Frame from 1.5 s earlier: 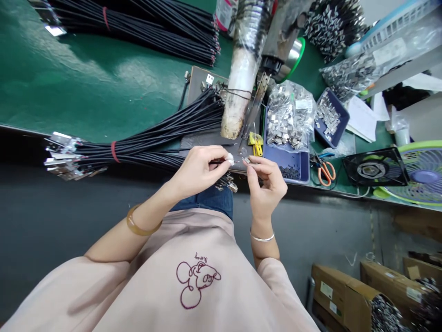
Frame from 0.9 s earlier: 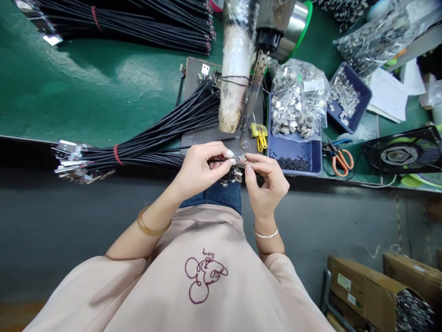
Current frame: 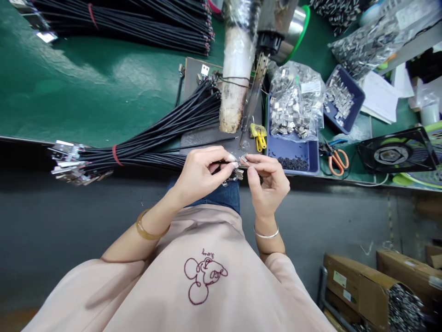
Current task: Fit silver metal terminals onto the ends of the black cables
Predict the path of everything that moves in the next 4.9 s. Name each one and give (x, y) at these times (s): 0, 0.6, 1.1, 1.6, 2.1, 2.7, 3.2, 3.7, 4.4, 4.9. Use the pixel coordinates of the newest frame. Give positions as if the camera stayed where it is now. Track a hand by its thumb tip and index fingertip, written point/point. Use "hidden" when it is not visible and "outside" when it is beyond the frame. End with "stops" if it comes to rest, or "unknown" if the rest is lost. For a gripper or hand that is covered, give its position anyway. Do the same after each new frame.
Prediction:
small silver metal terminal: (243, 160) (243, 159) (243, 154) (243, 148) stops
left hand: (234, 164)/(232, 170) (233, 164)/(234, 169) (235, 159)/(236, 163) (235, 153)/(234, 157) (236, 151)/(236, 156) (234, 156)/(236, 162) stops
right hand: (249, 169)/(251, 168) (250, 166)/(251, 166) (248, 165)/(248, 165) (244, 163)/(241, 168) (243, 162)/(241, 168) (247, 158)/(245, 161) (246, 157)/(246, 162) (247, 159)/(248, 165) (246, 158)/(247, 165) (244, 155)/(245, 161)

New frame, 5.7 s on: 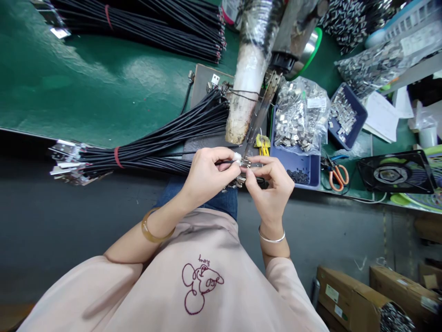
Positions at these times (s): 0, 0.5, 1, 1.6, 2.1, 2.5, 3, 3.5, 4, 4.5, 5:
small silver metal terminal: (246, 162) (247, 161) (248, 159) (247, 170) (243, 168) (241, 169) (245, 179) (244, 165) (244, 165) (243, 165) (246, 175)
left hand: (235, 166)/(237, 172) (237, 164)/(236, 174) (237, 161)/(239, 168) (236, 169)/(236, 175) (228, 176)/(231, 182) (225, 180)/(232, 180) (236, 175)/(233, 184) (233, 174)/(233, 174) (232, 175)/(230, 175) (232, 175)/(230, 175) (235, 177)/(231, 181)
right hand: (248, 171)/(250, 178) (249, 168)/(250, 174) (249, 168)/(250, 174) (250, 178)/(251, 181) (252, 177)/(253, 178) (239, 179)/(237, 184) (276, 164)/(277, 165) (250, 173)/(248, 173) (245, 169)/(240, 176) (244, 169)/(240, 177) (272, 175)/(273, 174)

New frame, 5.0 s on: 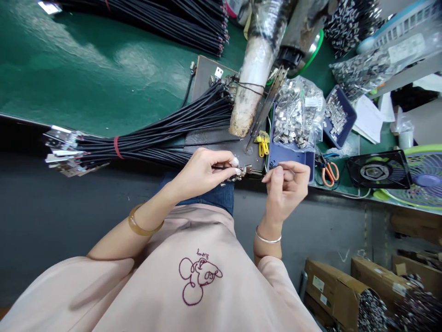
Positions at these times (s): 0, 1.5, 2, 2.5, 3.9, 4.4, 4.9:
small silver metal terminal: hidden hidden hidden (284, 139) (255, 159) (251, 159) (256, 157)
left hand: (237, 170)/(233, 174) (238, 161)/(237, 163) (232, 162)/(233, 165) (230, 157)/(231, 158) (238, 163)/(239, 166) stops
right hand: (273, 168)/(274, 167) (248, 165)/(247, 171) (296, 167)/(300, 162) (284, 141)/(287, 145) (261, 169)/(260, 168) (255, 167)/(254, 168) (259, 167)/(259, 166)

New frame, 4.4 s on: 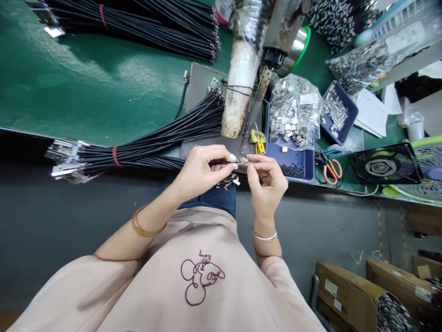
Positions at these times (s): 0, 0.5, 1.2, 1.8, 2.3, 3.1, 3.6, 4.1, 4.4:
left hand: (234, 166)/(235, 170) (235, 166)/(234, 170) (235, 164)/(234, 167) (233, 164)/(232, 168) (234, 157)/(234, 161) (233, 159)/(233, 165) (234, 158)/(236, 161) stops
right hand: (249, 167)/(249, 168) (253, 167)/(253, 167) (250, 164)/(250, 167) (246, 168)/(246, 167) (243, 167)/(239, 170) (242, 168)/(238, 170) (244, 163)/(243, 167) stops

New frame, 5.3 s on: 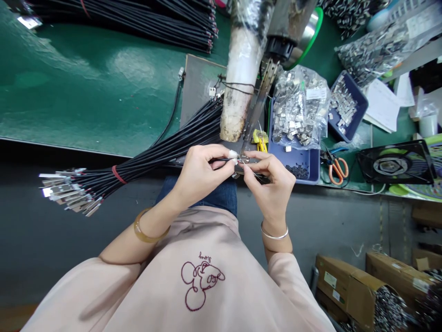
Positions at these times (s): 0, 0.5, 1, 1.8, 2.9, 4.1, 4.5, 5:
small silver metal terminal: (244, 159) (244, 161) (242, 161) (242, 166) (244, 175) (242, 163) (244, 165) (243, 167)
left hand: (234, 163)/(239, 164) (235, 165)/(239, 165) (234, 165)/(240, 167) (236, 168)/(237, 170) (229, 180)/(233, 183) (233, 175)/(230, 175) (231, 175)/(230, 177) (235, 166)/(234, 171)
right hand: (246, 167)/(246, 172) (246, 168)/(245, 173) (245, 165)/(243, 172) (246, 172)/(244, 177) (276, 166)/(275, 169) (245, 169)/(241, 175) (239, 170)/(241, 180) (253, 173)/(253, 172)

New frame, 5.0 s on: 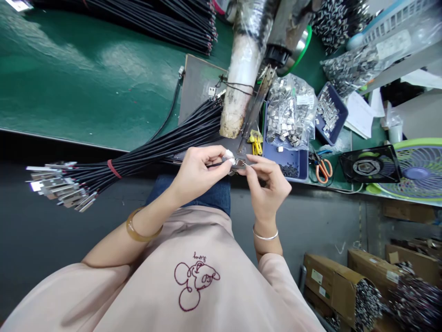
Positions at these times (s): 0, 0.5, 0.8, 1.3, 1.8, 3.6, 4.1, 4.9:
black cable bundle with red band: (138, 159) (142, 157) (143, 157) (142, 158) (149, 156) hidden hidden hidden
left hand: (233, 162)/(231, 167) (233, 158)/(232, 163) (234, 159)/(232, 165) (236, 162)/(234, 168) (153, 180)/(147, 168) unknown
right hand: (250, 168)/(250, 168) (245, 160)/(242, 163) (244, 160)/(242, 163) (246, 165)/(245, 166) (266, 171)/(267, 174) (271, 182)/(279, 183) (269, 180)/(276, 181) (281, 186)/(285, 187)

